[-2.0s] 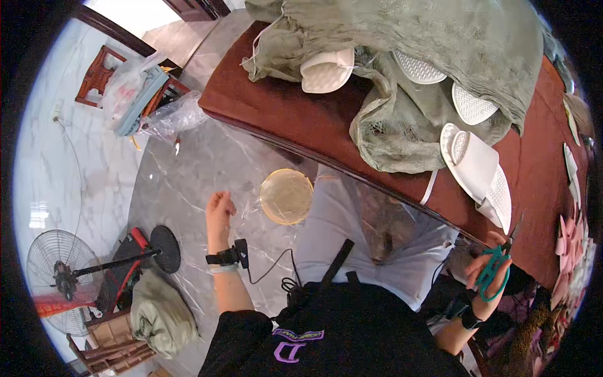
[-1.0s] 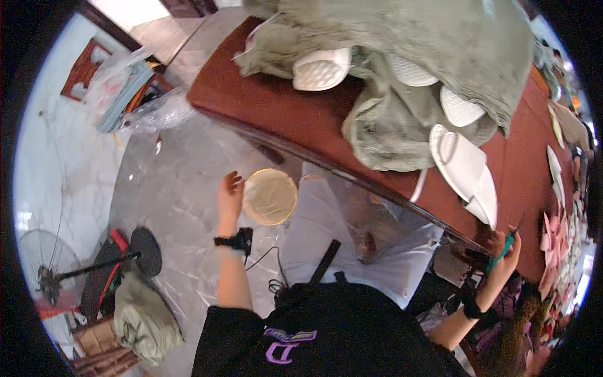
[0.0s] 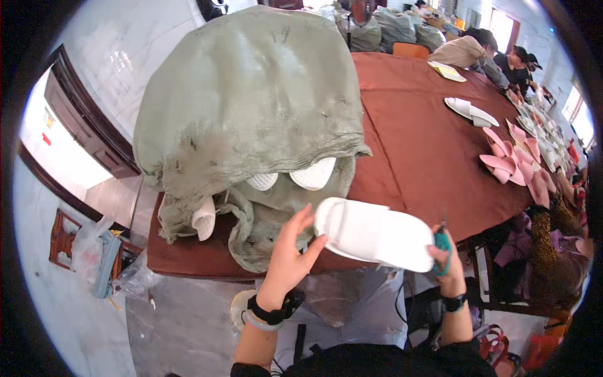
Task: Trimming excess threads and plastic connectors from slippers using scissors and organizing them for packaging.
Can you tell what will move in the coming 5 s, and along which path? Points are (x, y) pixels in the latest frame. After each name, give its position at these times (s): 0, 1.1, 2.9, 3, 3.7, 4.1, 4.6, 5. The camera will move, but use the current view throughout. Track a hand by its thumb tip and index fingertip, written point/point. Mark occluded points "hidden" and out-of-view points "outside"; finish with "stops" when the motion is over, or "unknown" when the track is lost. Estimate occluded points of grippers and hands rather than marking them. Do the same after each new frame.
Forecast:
teal-handled scissors: (442, 243) (438, 233) (404, 263) (406, 260) (330, 309) (359, 290) (357, 294) (348, 276)
pair of white slippers: (375, 235) (500, 152) stops
pair of white slippers: (204, 217) (204, 217) (337, 311) (330, 306) (245, 307) (246, 286) (190, 294) (122, 370)
thin plastic tie string: hidden hidden (318, 249) (320, 244) (294, 248) (278, 224) (312, 329) (306, 303)
left hand: (325, 240)/(308, 210) (174, 166)/(170, 162) (323, 346)/(304, 301) (316, 343)/(296, 297) (233, 312)/(256, 301) (232, 300)/(251, 288) (184, 322)/(187, 298) (123, 376)/(118, 366)
right hand: (429, 247)/(433, 230) (429, 237)/(432, 220) (396, 285)/(385, 260) (407, 276)/(388, 255) (336, 318)/(312, 321) (337, 318)/(336, 288) (339, 318)/(342, 297) (334, 287)/(340, 275)

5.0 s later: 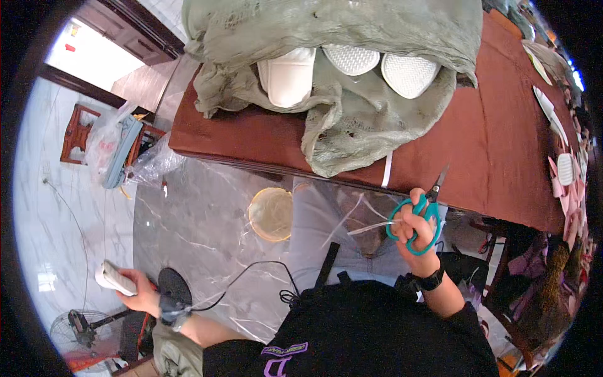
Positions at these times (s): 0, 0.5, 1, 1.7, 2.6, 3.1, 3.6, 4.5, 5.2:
teal-handled scissors: (424, 207) (277, 210) (366, 228) (557, 210) (533, 215) (527, 223) (511, 212) (458, 226) (491, 208)
pair of white slippers: (116, 279) (158, 261) (283, 185) (565, 170) (556, 162) stops
pair of white slippers: (287, 77) (287, 77) (287, 77) (287, 77) (287, 77) (287, 77) (290, 76) (383, 171) (418, 212)
thin plastic tie string: hidden hidden hidden hidden hidden hidden hidden (413, 160) (416, 221)
left hand: (116, 287)/(113, 274) (153, 276)/(154, 261) (292, 252)/(241, 202) (266, 236)/(262, 231) (211, 202)/(214, 201) (246, 216)/(237, 214) (276, 97)/(258, 80) (356, 227)/(339, 173) (346, 205)/(350, 185)
right hand: (406, 215)/(413, 203) (281, 219)/(281, 200) (337, 266)/(348, 222) (554, 205)/(565, 192) (538, 210)/(536, 199) (533, 212)/(530, 204) (514, 204)/(513, 194) (422, 246)/(450, 201) (446, 226)/(449, 208)

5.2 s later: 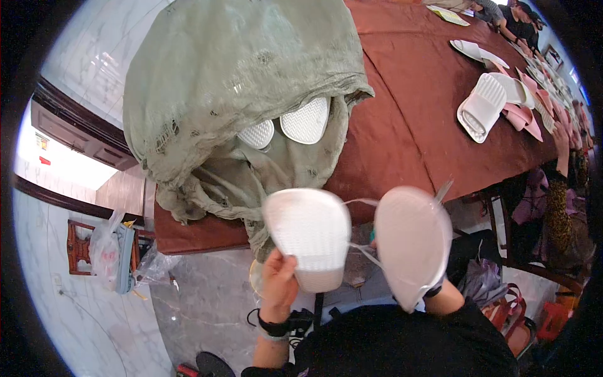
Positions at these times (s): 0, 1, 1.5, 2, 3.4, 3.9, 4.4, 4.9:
teal-handled scissors: (435, 200) (441, 192) (360, 203) (394, 189) (474, 197) (453, 233) (457, 224) (471, 158)
pair of white slippers: (356, 240) (408, 267) (419, 225) (395, 235) (349, 228) (343, 258) (365, 222) (384, 183)
thin plastic tie string: (363, 247) (380, 254) (372, 214) (364, 179) (313, 191) (322, 198) (344, 171) (342, 162)
left hand: (296, 257)/(296, 239) (361, 290)/(360, 271) (323, 263)/(363, 250) (287, 255)/(299, 242) (243, 263)/(262, 235) (255, 299)/(276, 253) (330, 249)/(280, 208) (357, 228)/(327, 201)
right hand: (392, 239)/(392, 220) (449, 192)/(423, 178) (414, 160)/(382, 148) (439, 192)/(413, 178) (474, 193)/(451, 175) (425, 228)/(440, 220) (438, 212)/(453, 205) (456, 154)/(465, 138)

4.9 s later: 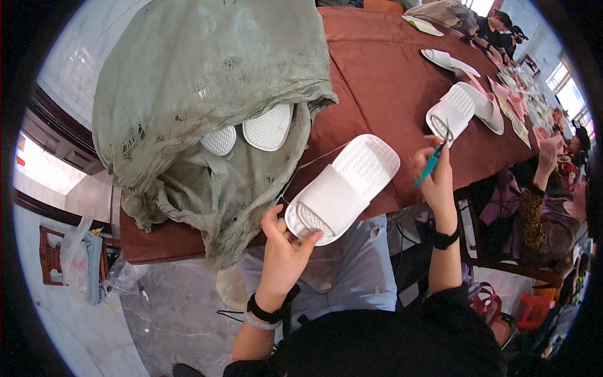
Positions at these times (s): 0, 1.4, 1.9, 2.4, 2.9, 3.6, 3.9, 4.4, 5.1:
teal-handled scissors: (432, 162) (376, 267) (372, 248) (367, 231) (384, 223) (393, 166) (413, 199) (482, 153) (442, 209)
pair of white slippers: (343, 189) (314, 180) (314, 180) (314, 180) (314, 180) (314, 188) (338, 222) (469, 89) (469, 97)
thin plastic tie string: (300, 170) (315, 235) (223, 290) hidden hidden hidden hidden hidden hidden
left hand: (316, 235)/(284, 209) (328, 273)/(328, 263) (205, 308)/(205, 307) (186, 325)/(187, 323) (208, 302)/(205, 298) (277, 219)/(249, 194) (290, 226)/(266, 198) (204, 159)/(199, 136) (222, 120)/(203, 98)
right hand: (416, 158)/(426, 143) (370, 275)/(365, 277) (363, 255)/(354, 229) (362, 219)/(352, 204) (376, 217)/(371, 199) (379, 167)/(387, 156) (397, 217)/(400, 198) (491, 141)/(484, 134) (429, 204)/(431, 195)

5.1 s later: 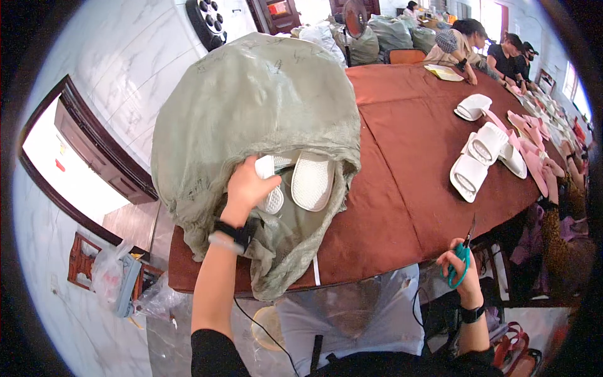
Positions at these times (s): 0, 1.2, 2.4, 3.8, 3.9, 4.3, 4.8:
teal-handled scissors: (462, 256) (330, 233) (422, 295) hidden hidden (447, 249) (410, 233)
pair of white slippers: (266, 168) (298, 300) (376, 267) (385, 269) (379, 273) (356, 245) (351, 273)
thin plastic tie string: hidden (292, 324) (336, 250) hidden hidden (368, 304) (343, 216)
left hand: (274, 182)/(257, 162) outside/(294, 362) (313, 301)/(313, 276) (313, 291)/(328, 273) (317, 298)/(333, 282) (326, 290)/(318, 272) (330, 298)/(325, 269)
right hand: (449, 253)/(453, 245) (322, 255)/(327, 224) (396, 287)/(392, 259) (437, 268)/(417, 264) (412, 297)/(412, 273) (434, 241)/(446, 230) (385, 239)/(396, 220)

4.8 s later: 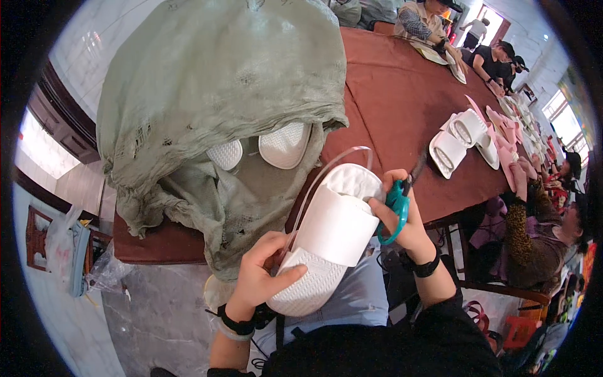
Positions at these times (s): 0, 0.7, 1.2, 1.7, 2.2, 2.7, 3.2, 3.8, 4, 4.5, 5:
teal-handled scissors: (399, 200) (413, 230) (353, 294) (353, 284) (349, 265) (357, 266) (386, 256) (407, 238) (404, 235) (402, 243) (404, 238)
pair of white slippers: (327, 240) (325, 201) (323, 200) (323, 200) (323, 200) (323, 200) (323, 200) (323, 200) (321, 200) (334, 207) (330, 216)
thin plastic tie string: (322, 172) (269, 194) (260, 242) (252, 253) (125, 300) hidden hidden hidden hidden hidden hidden
left hand: (304, 270)/(297, 235) (323, 232)/(307, 210) (287, 260)/(285, 252) (277, 269)/(272, 265) (118, 341)/(116, 334) (185, 312)/(185, 312) (179, 313)/(179, 312) (171, 284)/(159, 276) (193, 237)/(181, 216) (280, 174)/(283, 171) (270, 192)/(286, 190)
right hand: (369, 204)/(383, 183) (411, 233)/(394, 205) (347, 299)/(329, 293) (343, 287)/(329, 286) (334, 273)/(337, 227) (340, 270)/(346, 228) (378, 255)/(379, 216) (393, 229)/(397, 206) (387, 232)/(390, 213) (384, 240)/(392, 230) (398, 226)/(386, 218)

